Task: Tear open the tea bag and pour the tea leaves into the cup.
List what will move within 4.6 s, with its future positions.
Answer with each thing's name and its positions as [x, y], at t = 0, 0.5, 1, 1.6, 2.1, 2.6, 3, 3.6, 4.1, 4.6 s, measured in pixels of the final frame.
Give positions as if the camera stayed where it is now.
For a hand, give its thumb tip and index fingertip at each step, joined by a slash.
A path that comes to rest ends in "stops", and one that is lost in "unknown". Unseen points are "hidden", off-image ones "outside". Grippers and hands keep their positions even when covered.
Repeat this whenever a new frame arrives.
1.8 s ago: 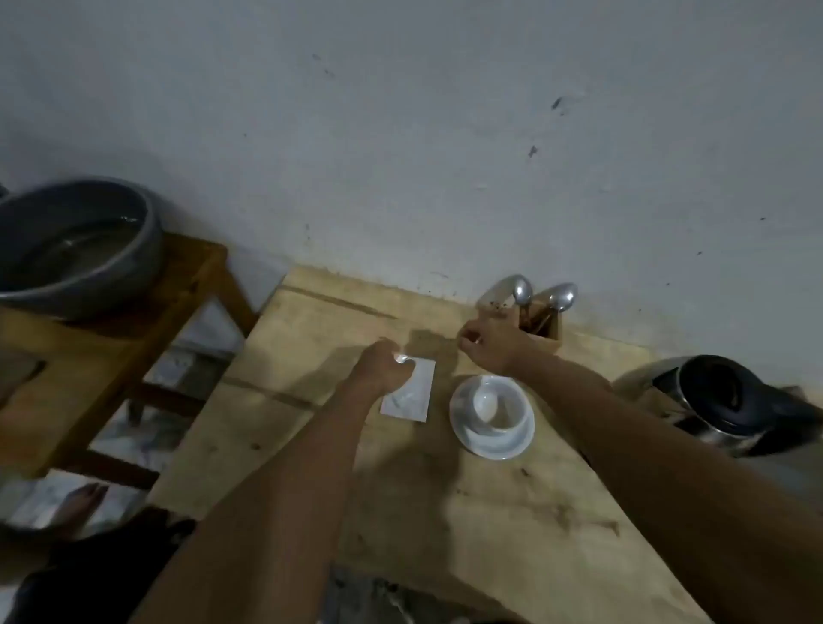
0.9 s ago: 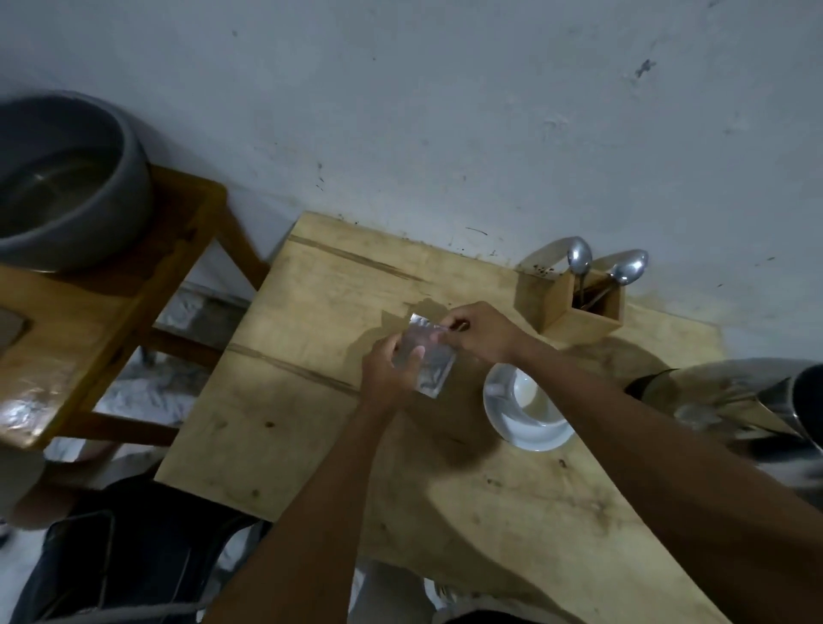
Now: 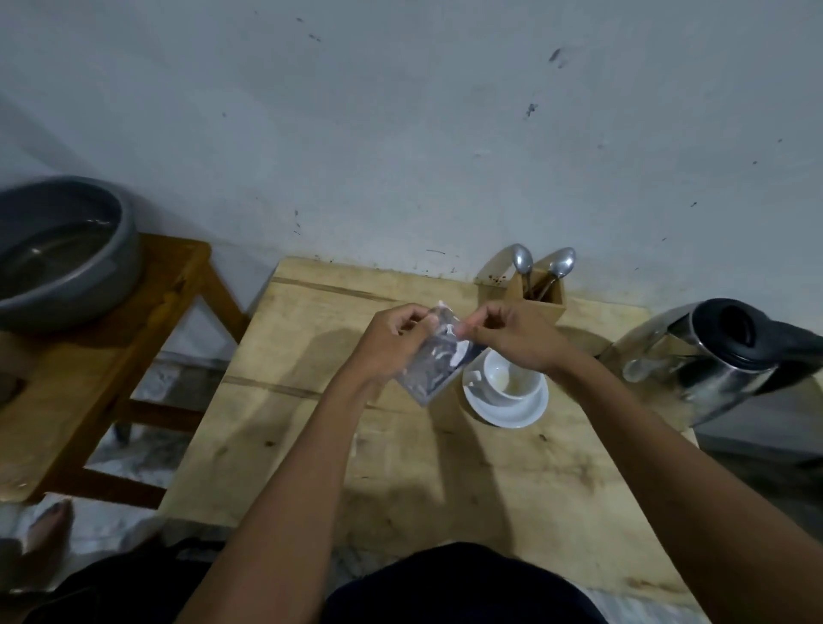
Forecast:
silver foil tea sachet: [437, 356] [456, 357] [449, 359] [449, 353] [456, 346] [459, 340] [455, 341] [450, 330] [461, 334] [406, 327]
left hand: [436, 315]/[444, 323] [459, 318]/[469, 331] [463, 316]/[469, 335] [456, 302]/[463, 318] [460, 293]/[469, 311] [461, 304]/[473, 313] [462, 304]/[472, 315] [455, 289]/[465, 305] [468, 311]/[473, 311] [409, 304]/[416, 305]
right hand: [457, 331]/[464, 337] [468, 314]/[469, 318] [468, 319]/[472, 322] [464, 297]/[467, 298] [478, 305]/[479, 306] [485, 288]/[480, 293] [473, 308]/[472, 303] [484, 298]/[483, 300] [485, 299]/[488, 296] [498, 319]/[500, 315]

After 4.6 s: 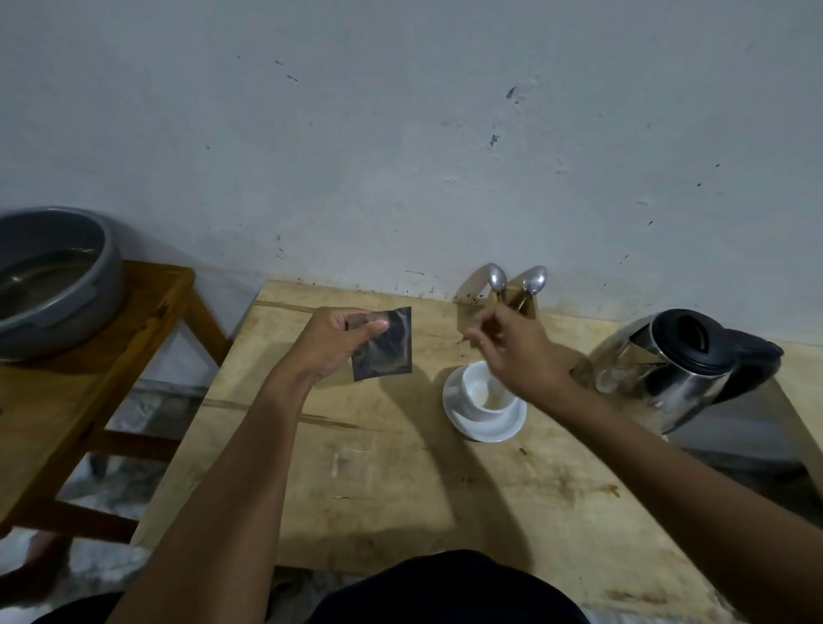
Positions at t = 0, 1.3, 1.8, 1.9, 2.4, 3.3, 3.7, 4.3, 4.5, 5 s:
silver foil tea sachet: [382, 344] [450, 358] [536, 373] [542, 377] [515, 369] [503, 368] stops
thin silver foil strip: [468, 336] [404, 409] [404, 409] [404, 409] [404, 409] hidden hidden hidden hidden hidden
left hand: [385, 321]/[391, 322] [435, 344]/[437, 349] [477, 363]/[469, 361] [467, 382]/[458, 378] [451, 391]/[456, 383] [471, 363]/[472, 360] [471, 367]/[471, 364] [472, 366]/[473, 364] [470, 368]/[471, 366] [486, 375]/[477, 365]
right hand: [470, 333]/[471, 329] [471, 369]/[465, 369] [564, 387]/[554, 384] [570, 385]/[560, 391] [535, 361]/[534, 363] [535, 361]/[531, 359] [529, 362]/[526, 358] [535, 357]/[533, 357] [530, 360]/[527, 358] [526, 357]/[523, 359]

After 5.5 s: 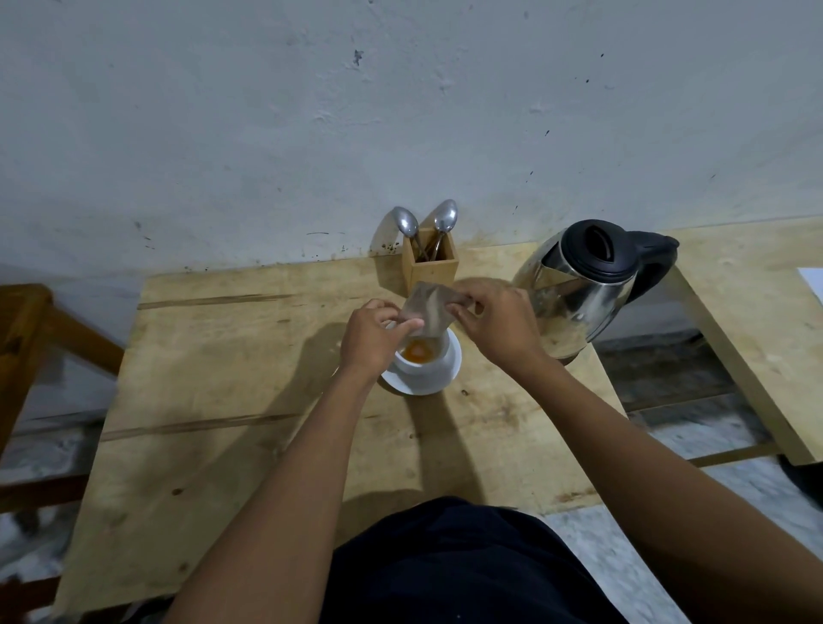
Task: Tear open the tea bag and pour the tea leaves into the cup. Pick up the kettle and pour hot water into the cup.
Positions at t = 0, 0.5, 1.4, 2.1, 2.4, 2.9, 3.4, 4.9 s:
silver foil tea sachet: [430, 310] [427, 316] [426, 313] [430, 310] [428, 320] [430, 314] [437, 315] [337, 368]
left hand: [421, 319]/[409, 320] [410, 322]/[404, 323] [406, 314]/[403, 312] [408, 315]/[403, 313] [405, 319]/[402, 319] [411, 317]/[408, 318] [412, 318]/[411, 320] [354, 382]/[344, 355]
right hand: [452, 305]/[451, 303] [451, 309]/[449, 302] [427, 320]/[427, 321] [428, 306]/[435, 306] [424, 317]/[427, 315] [436, 310]/[437, 316] [439, 314]/[447, 323] [401, 361]/[427, 310]

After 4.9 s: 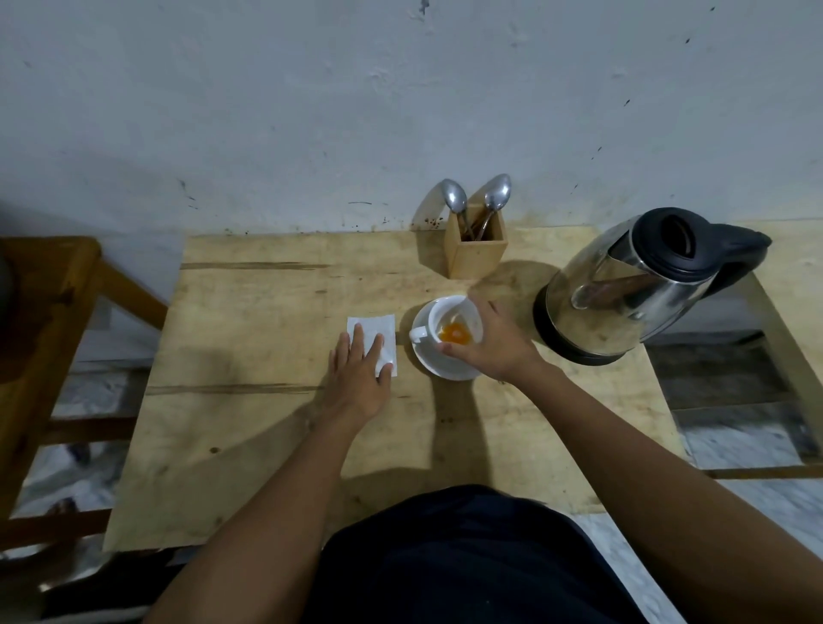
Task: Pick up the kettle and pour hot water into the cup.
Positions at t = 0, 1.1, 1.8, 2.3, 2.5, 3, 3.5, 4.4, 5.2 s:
steel electric kettle with black lid and handle: [633, 286] [631, 288] [623, 287] [621, 285] [626, 283] [635, 281] [604, 296] [609, 294] [630, 294]
left hand: [388, 361]/[379, 332] [430, 322]/[428, 321] [426, 323]/[420, 325] [426, 323]/[422, 326] [426, 323]/[421, 327] [432, 329]/[431, 336] [428, 330]/[446, 342] [428, 325]/[430, 321] [426, 326]/[429, 326]
right hand: [439, 344]/[469, 293] [702, 232]/[705, 221] [715, 250]/[722, 264] [689, 250]/[737, 269] [690, 247]/[758, 264] [684, 222]/[770, 220] [582, 244]/[627, 232] [544, 253]/[595, 228] [565, 243]/[624, 219]

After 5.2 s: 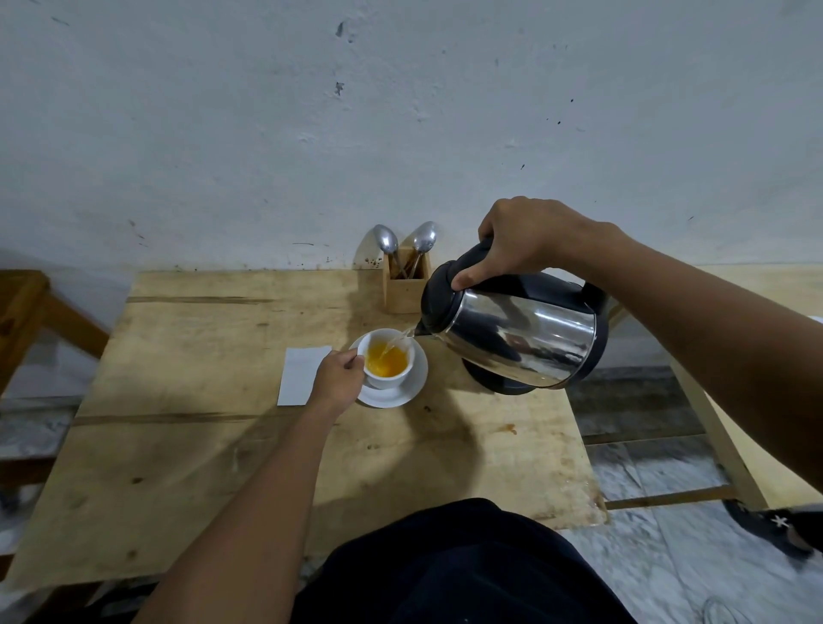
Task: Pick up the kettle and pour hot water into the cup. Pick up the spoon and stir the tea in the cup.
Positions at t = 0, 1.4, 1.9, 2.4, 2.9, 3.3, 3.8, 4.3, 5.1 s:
steel electric kettle with black lid and handle: [512, 324] [510, 322] [513, 313] [531, 308] [539, 318] [538, 319] [536, 312] stops
metal spoon: [390, 250] [390, 250] [390, 250] [390, 250] [390, 250] [390, 250] [390, 250] [389, 245] [393, 231]
left hand: [357, 356]/[362, 356] [358, 355]/[364, 356] [356, 355]/[365, 362] [356, 354]/[360, 371] [357, 357]/[366, 373] [357, 358]/[359, 371] [356, 356]/[363, 368] [360, 354]/[365, 365] [360, 354]/[363, 357]
right hand: [450, 281]/[501, 261] [472, 271]/[521, 265] [536, 270]/[569, 281] [571, 265]/[584, 280] [600, 256]/[590, 292] [597, 258]/[589, 291] [473, 234]/[475, 237] [388, 256]/[405, 263] [392, 228]/[394, 237]

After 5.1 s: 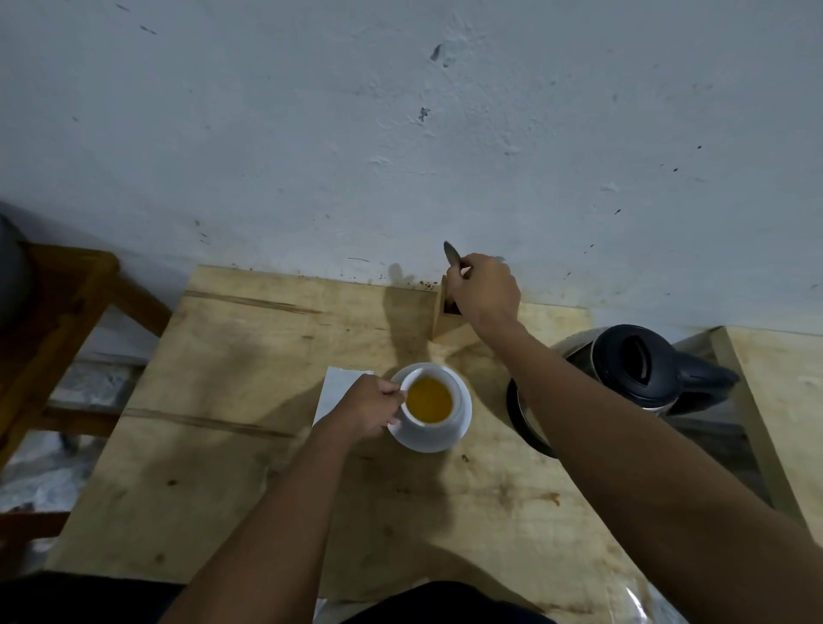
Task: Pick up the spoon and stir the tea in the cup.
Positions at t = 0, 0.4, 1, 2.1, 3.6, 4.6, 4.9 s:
metal spoon: [455, 262] [483, 308] [460, 403] [445, 385] [436, 391] [449, 389] [444, 410]
right hand: [456, 262]/[456, 270] [496, 293]/[485, 296] [469, 415]/[461, 412] [458, 370]/[466, 377] [455, 385]/[454, 391] [474, 381]/[476, 395] [467, 399]/[466, 415]

